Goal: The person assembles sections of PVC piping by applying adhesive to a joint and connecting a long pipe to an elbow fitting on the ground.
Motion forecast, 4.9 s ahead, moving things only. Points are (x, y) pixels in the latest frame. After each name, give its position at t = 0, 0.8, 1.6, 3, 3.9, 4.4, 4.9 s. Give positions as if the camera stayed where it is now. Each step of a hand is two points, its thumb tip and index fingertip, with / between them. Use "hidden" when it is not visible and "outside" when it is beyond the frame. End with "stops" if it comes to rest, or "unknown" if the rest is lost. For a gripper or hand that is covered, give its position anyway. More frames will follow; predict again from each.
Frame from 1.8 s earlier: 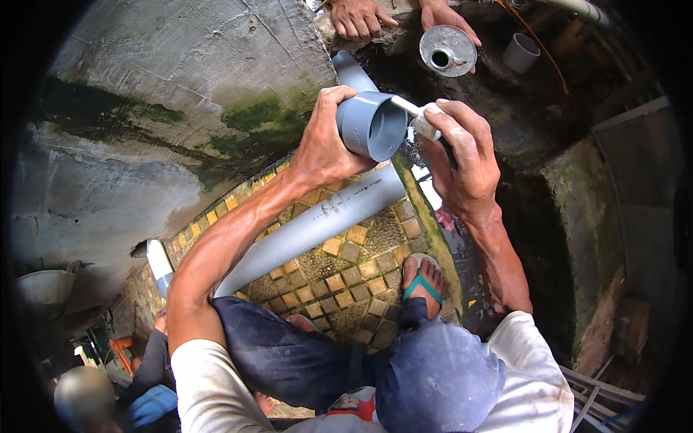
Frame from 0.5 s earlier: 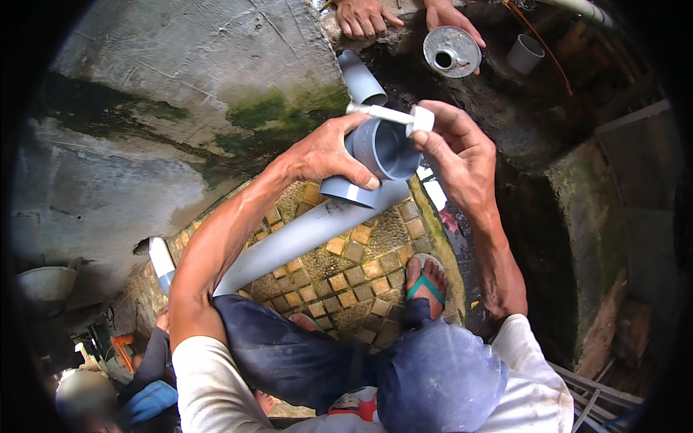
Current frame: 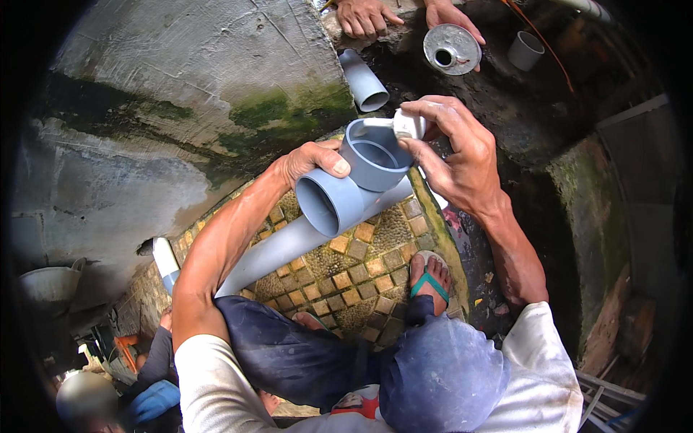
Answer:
grey PVC elbow fitting: (352, 176) (311, 163) (302, 156) stops
white glue cap with applicator: (405, 124) hidden (495, 65) (450, 145) (481, 86) (494, 58) (426, 199)
long grey PVC pipe: (295, 239) (295, 239) (307, 235) (312, 226) (300, 219) (296, 214) (303, 214)
left hand: (339, 170)/(381, 161) (309, 185)/(316, 141) (350, 233)/(343, 188) (340, 237)/(332, 189) (322, 246)/(309, 184) (307, 244)/(293, 175) (311, 237)/(298, 172)
right hand: (410, 145)/(408, 111) (453, 62)/(432, 51) (486, 76)/(486, 50) (464, 157)/(456, 135) (446, 67)/(430, 52) (499, 80)/(504, 57) (423, 209)/(433, 187)

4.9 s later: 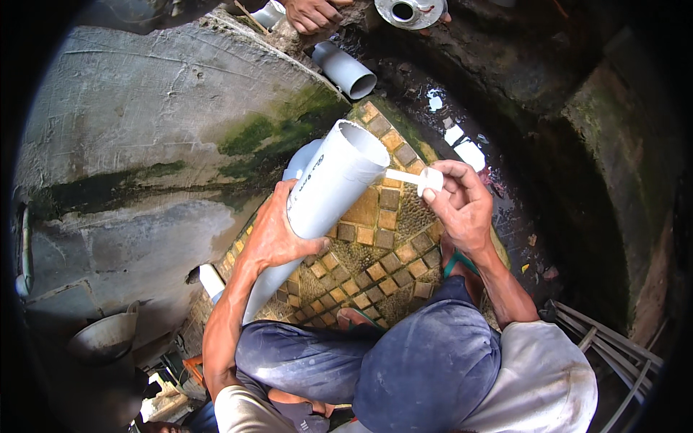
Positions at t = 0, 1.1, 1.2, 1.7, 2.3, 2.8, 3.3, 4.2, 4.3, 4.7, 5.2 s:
grey PVC elbow fitting: (302, 159) (302, 159) (302, 159) (302, 159) (302, 159) (302, 159) (302, 168) (439, 110) (457, 120) (445, 138) (447, 141)
white glue cap with applicator: (427, 181) (441, 167) (442, 163) (396, 131) (416, 31) (409, 8) outside hidden hidden hidden hidden
long grey PVC pipe: (295, 232) (305, 230) (307, 228) (325, 223) (342, 224) (349, 223) (332, 242) (344, 228) (348, 225) (353, 226) (354, 232)
left hand: (323, 243)/(298, 183) (338, 240)/(318, 181) (341, 237)/(320, 180) (351, 231)/(333, 179) (370, 232)/(355, 184) (376, 227)/(362, 185) (381, 228)/(367, 183) (380, 229)/(360, 176) (392, 223)/(373, 171) (390, 221)/(377, 179) (392, 226)/(382, 184)
right hand: (426, 192)/(433, 166) (445, 173)/(443, 152) (448, 177)/(447, 150) (408, 144)/(374, 123) (418, 39)/(389, 25) (430, 38)/(408, 32) (311, 163)/(312, 131) (441, 121)/(438, 109) (451, 122)/(454, 114) (435, 135)/(447, 129) (434, 140)/(454, 133)

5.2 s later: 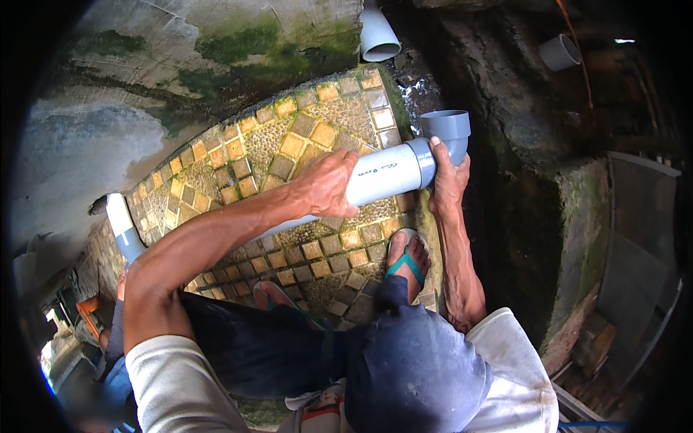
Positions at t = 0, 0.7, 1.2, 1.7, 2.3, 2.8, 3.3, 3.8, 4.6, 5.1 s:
grey PVC elbow fitting: (442, 146) (441, 154) (434, 162) (424, 144) (437, 138) (406, 116) (394, 120) (388, 124) (382, 161) (381, 163)
long grey PVC pipe: (303, 200) (297, 205) (286, 210) (257, 200) (241, 198) (254, 173) (254, 182) (263, 171) (250, 191) (251, 195)
left hand: (350, 208)/(352, 158) (345, 221)/(350, 162) (337, 221)/(346, 167) (347, 208)/(355, 157) (240, 219)/(214, 185) (219, 209)/(208, 170) (372, 103)/(373, 72) (415, 81)/(402, 91) (414, 129)/(399, 135) (412, 126)/(394, 144)
right hand: (433, 140)/(446, 140) (455, 131)/(463, 97) (438, 129)/(445, 119) (432, 112)/(435, 99) (452, 102)/(439, 108) (424, 71)/(414, 87) (417, 75)/(414, 79) (416, 83)/(419, 78) (418, 131)/(417, 130) (412, 144)/(415, 140)

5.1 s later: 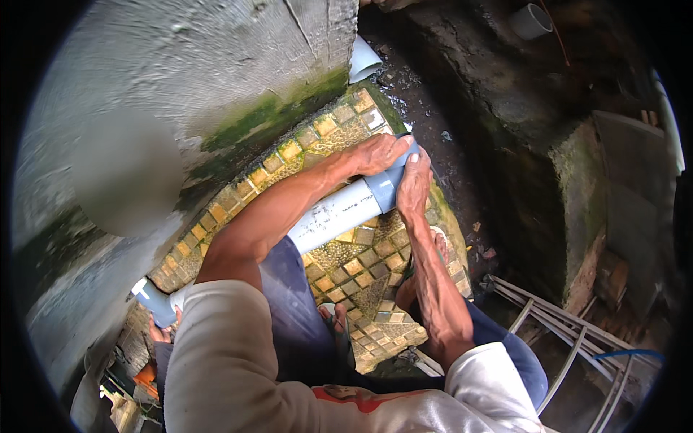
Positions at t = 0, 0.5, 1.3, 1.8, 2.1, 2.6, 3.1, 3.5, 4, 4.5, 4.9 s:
grey PVC elbow fitting: (393, 176) (401, 173) (398, 166) (399, 177) (395, 165) (403, 180) (380, 135) (391, 139) (423, 164) (432, 170) (431, 176)
long grey PVC pipe: (288, 239) (279, 239) (267, 233) (269, 231) (271, 232) (281, 241) (266, 215) (278, 216) (284, 243) (282, 249) (276, 251)
left hand: (415, 140)/(400, 156) (284, 207)/(280, 189) (225, 278)/(236, 278) (241, 274)/(224, 267) (207, 261)/(219, 256) (223, 258)/(202, 273) (333, 201)/(316, 154) (348, 202)/(335, 163) (364, 237)/(357, 196) (378, 240)/(364, 193) (460, 123)/(427, 130)
right hand: (417, 155)/(416, 144) (412, 146)/(418, 144) (397, 140)/(401, 115) (386, 148)/(393, 123) (408, 123)/(403, 108) (390, 160)/(406, 130) (364, 113)/(393, 80) (377, 113)/(395, 89) (444, 110)/(427, 133) (425, 126)/(414, 134) (433, 120)/(416, 118)

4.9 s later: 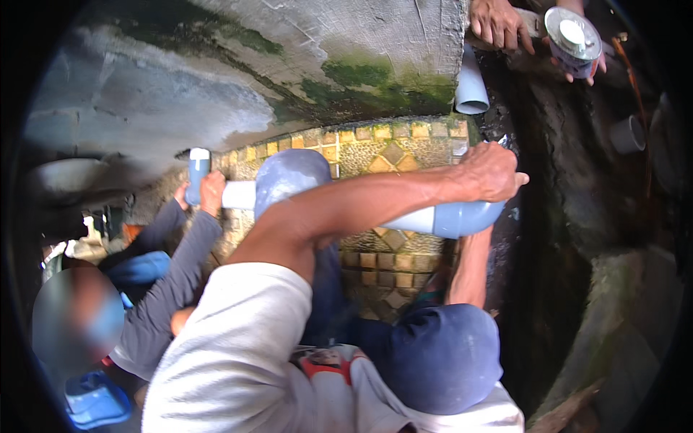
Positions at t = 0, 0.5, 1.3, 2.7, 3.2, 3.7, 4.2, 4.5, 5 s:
grey PVC elbow fitting: (476, 209) (474, 205) (466, 196) (464, 135) (462, 128) stops
long grey PVC pipe: (314, 202) (316, 201) (322, 200) (324, 154) (314, 152) (314, 152) (314, 152) (314, 152) (323, 148)
left hand: (524, 174)/(494, 170) (515, 174)/(495, 171) (507, 162)/(485, 162) (243, 194)/(248, 188) (258, 222)/(267, 211) (318, 209)/(292, 197) (319, 210)/(296, 188) (345, 176)/(336, 137) (351, 184)/(352, 151)
right hand: (505, 170)/(491, 160) (505, 176)/(490, 163) (477, 182)/(486, 168) (470, 144)/(507, 144) (530, 337)/(449, 296) (514, 395)/(499, 341) (517, 389)/(492, 343) (495, 143)/(509, 138) (475, 114)/(486, 123)

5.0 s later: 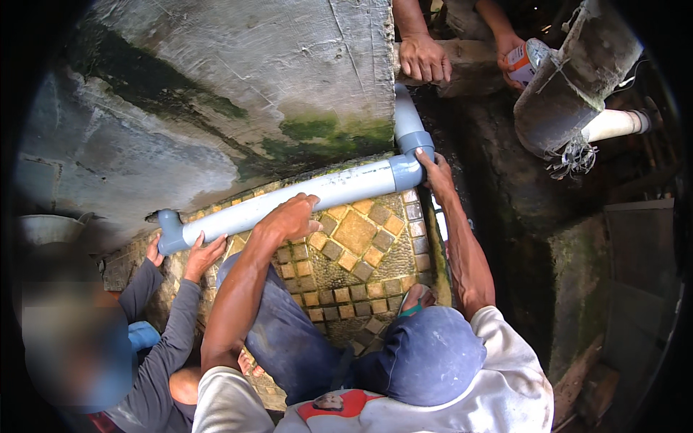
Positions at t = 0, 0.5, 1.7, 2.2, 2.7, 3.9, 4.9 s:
grey PVC elbow fitting: (413, 162) (415, 173) (429, 252) (440, 252) (452, 249) (462, 243) (454, 225)
white glue cap with applicator: (496, 55) (496, 55) (496, 55) (489, 96) (510, 92) (511, 92) (529, 108)
long grey PVC pipe: (287, 201) (288, 207) (273, 254) (280, 252) (282, 258) (299, 304) (312, 294)
left hand: (318, 230)/(314, 200) (337, 233)/(334, 172) (328, 274)/(327, 232) (336, 277)/(338, 234) (349, 280)/(353, 243) (377, 297)/(359, 267) (367, 298)/(355, 258)
right hand: (418, 149)/(430, 154) (411, 162)/(424, 160) (500, 113)/(505, 83) (489, 104)/(491, 72) (514, 93)/(515, 69) (512, 95)/(510, 74) (526, 113)/(528, 90)

